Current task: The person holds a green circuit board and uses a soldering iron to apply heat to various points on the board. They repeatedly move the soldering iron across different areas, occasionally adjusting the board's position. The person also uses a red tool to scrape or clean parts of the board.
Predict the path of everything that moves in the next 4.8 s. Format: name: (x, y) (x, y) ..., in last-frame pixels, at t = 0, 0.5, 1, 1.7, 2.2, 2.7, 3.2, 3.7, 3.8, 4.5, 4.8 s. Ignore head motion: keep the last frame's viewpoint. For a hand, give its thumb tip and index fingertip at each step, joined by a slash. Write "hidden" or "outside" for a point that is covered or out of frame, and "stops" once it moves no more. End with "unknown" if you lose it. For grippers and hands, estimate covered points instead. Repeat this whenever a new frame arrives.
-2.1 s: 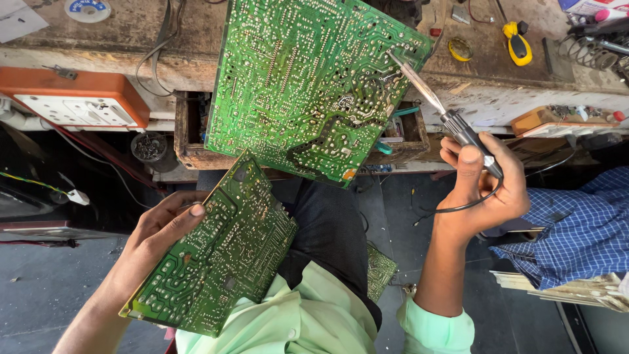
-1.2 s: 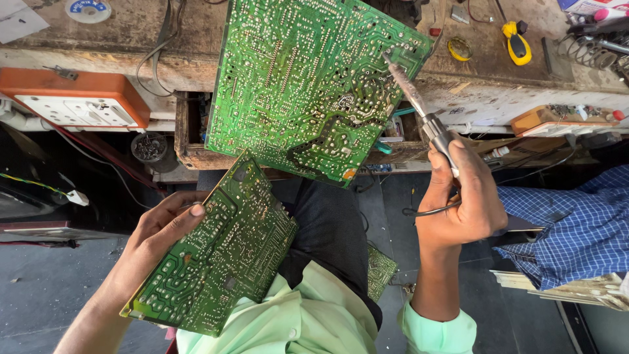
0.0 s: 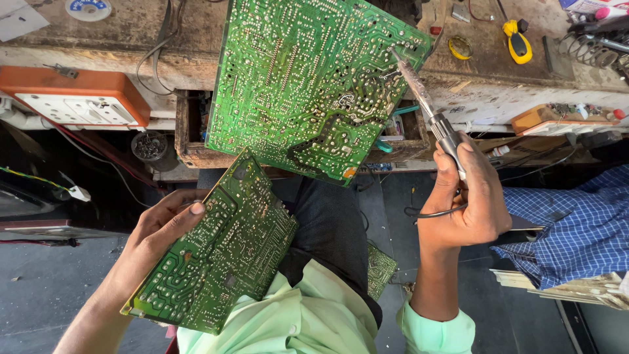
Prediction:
small dark green circuit board: (216, 252) (217, 252) (216, 252) (228, 223) (231, 219) (228, 219) (227, 221) (221, 223) (221, 224) (219, 230) (217, 232)
black-handled soldering iron: (437, 121) (436, 122) (448, 123) (315, 201) (299, 200) (295, 201) (297, 201) (296, 200) (296, 201) (307, 202) (311, 203)
left hand: (200, 208)/(216, 201) (200, 208)/(215, 200) (201, 205)/(217, 196) (188, 191)/(209, 178) (188, 186)/(208, 174) (189, 187)/(211, 174) (190, 190)/(208, 172) (188, 190)/(212, 179) (189, 190)/(212, 180) (197, 196)/(215, 186) (197, 198)/(214, 187)
right hand: (446, 151)/(463, 143) (445, 151)/(463, 143) (463, 158)/(481, 145) (340, 204)/(339, 190) (323, 203)/(322, 189) (317, 205)/(316, 191) (320, 200)/(317, 189) (320, 201)/(317, 188) (322, 201)/(318, 189) (328, 203)/(326, 190) (329, 209)/(328, 194)

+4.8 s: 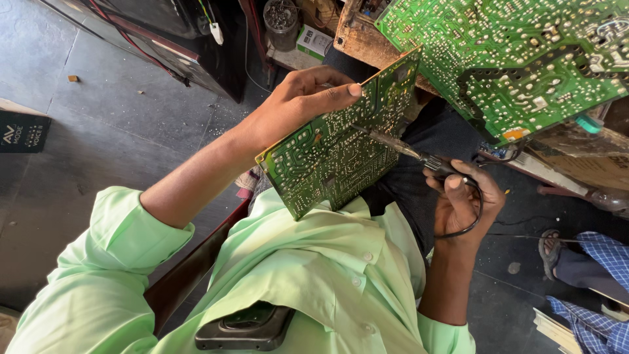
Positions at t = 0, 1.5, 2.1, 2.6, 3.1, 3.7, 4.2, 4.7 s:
small dark green circuit board: (342, 140) (345, 141) (344, 141) (348, 142) (350, 142) (350, 142) (350, 143) (358, 149)
black-handled soldering iron: (430, 162) (430, 162) (431, 160) (428, 158) (427, 159) (426, 160) (425, 162) (455, 175)
left hand: (353, 92)/(356, 93) (358, 96)/(359, 95) (359, 97)/(359, 94) (366, 101)/(363, 95) (367, 105)/(364, 97) (369, 105)/(366, 99) (370, 107)/(365, 100) (380, 121)/(366, 103)
right hand: (451, 177)/(455, 162) (453, 180)/(457, 164) (456, 178)/(459, 162) (457, 167)/(450, 156) (456, 170)/(450, 159) (455, 170)/(450, 160) (455, 172)/(448, 162) (488, 188)/(486, 174)

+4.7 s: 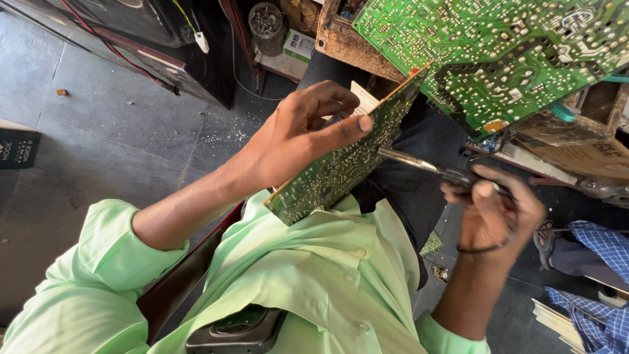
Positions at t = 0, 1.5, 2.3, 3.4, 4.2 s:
small dark green circuit board: (346, 152) (325, 174) (316, 167) (311, 169) (308, 165)
black-handled soldering iron: (447, 173) outside outside outside outside
left hand: (366, 125)/(353, 105) (336, 122)/(340, 118) (319, 114)/(324, 118) (318, 114)/(321, 119) (314, 114)/(322, 119)
right hand: (481, 185)/(478, 170) outside outside outside outside

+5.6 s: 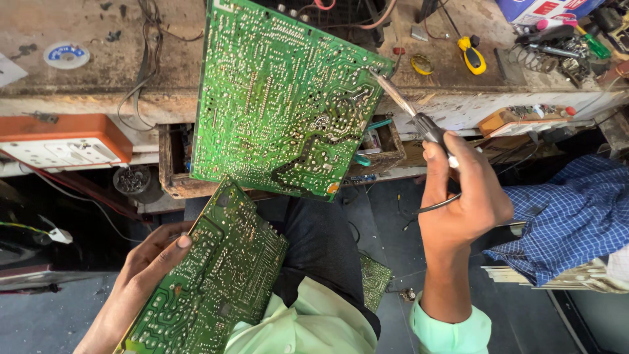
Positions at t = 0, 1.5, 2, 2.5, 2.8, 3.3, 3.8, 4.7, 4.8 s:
small dark green circuit board: (210, 275) hidden (106, 289) (155, 295) (144, 259) (164, 285) stops
grey pen-shaped probe: hidden hidden hidden hidden hidden hidden (213, 258) (416, 129) (415, 129)
red probe with red lead: hidden hidden hidden hidden hidden (159, 209) (218, 232) (298, 260) (298, 260)

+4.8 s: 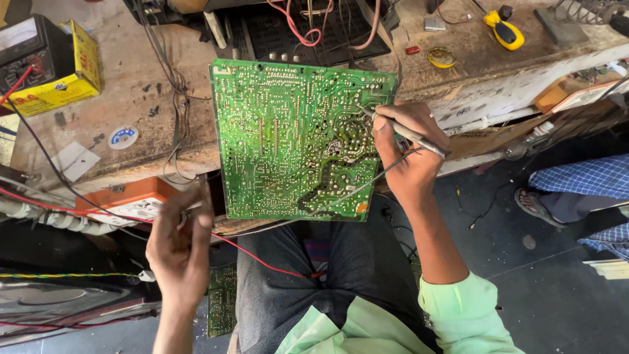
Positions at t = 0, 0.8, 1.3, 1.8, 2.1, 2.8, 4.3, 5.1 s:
grey pen-shaped probe: (405, 133) (411, 129) (423, 127) (413, 120) (412, 124) (407, 130) (400, 139) (395, 157)
left hand: (207, 216)/(194, 191) (233, 191)/(218, 171) stops
right hand: (380, 118)/(381, 109) (386, 116)/(388, 106) (394, 112)/(392, 102) (386, 111)/(387, 102) (387, 113)/(389, 103) (385, 114)/(389, 106) (384, 117)/(387, 106) (376, 139)/(379, 129)

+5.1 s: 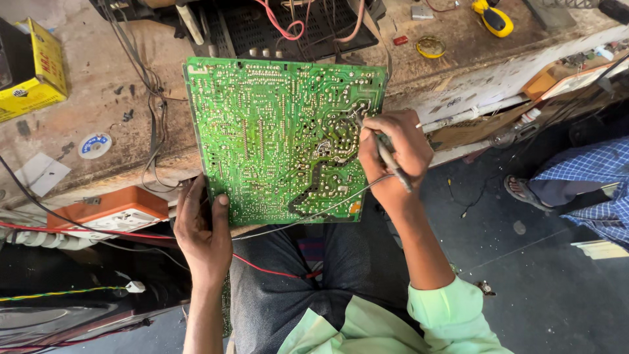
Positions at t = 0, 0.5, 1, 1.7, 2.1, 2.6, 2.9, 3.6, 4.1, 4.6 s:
large bright green circuit board: (284, 141) (280, 143) (280, 143) (259, 151) (272, 139) (284, 149) (278, 164) (260, 177) (268, 168) (277, 148)
grey pen-shaped probe: (387, 157) (326, 308) (326, 308) (326, 308) (326, 308) hidden hidden hidden hidden hidden
left hand: (221, 197)/(204, 176) (220, 213)/(197, 203) (300, 236)/(312, 234) (269, 248)/(276, 224) (326, 289)/(298, 213) (303, 280)/(310, 221) (262, 288)/(302, 241) (238, 277)/(290, 238) (223, 274)/(292, 237) (204, 298)/(294, 252)
right hand: (367, 135)/(369, 125) (358, 272)/(342, 270) (372, 189)/(376, 173) (371, 157)/(374, 151) (449, 191)/(447, 183) (319, 249)/(316, 222) (354, 276)/(351, 260) (379, 300)/(382, 283) (390, 277)/(399, 262) (393, 256)/(407, 245)

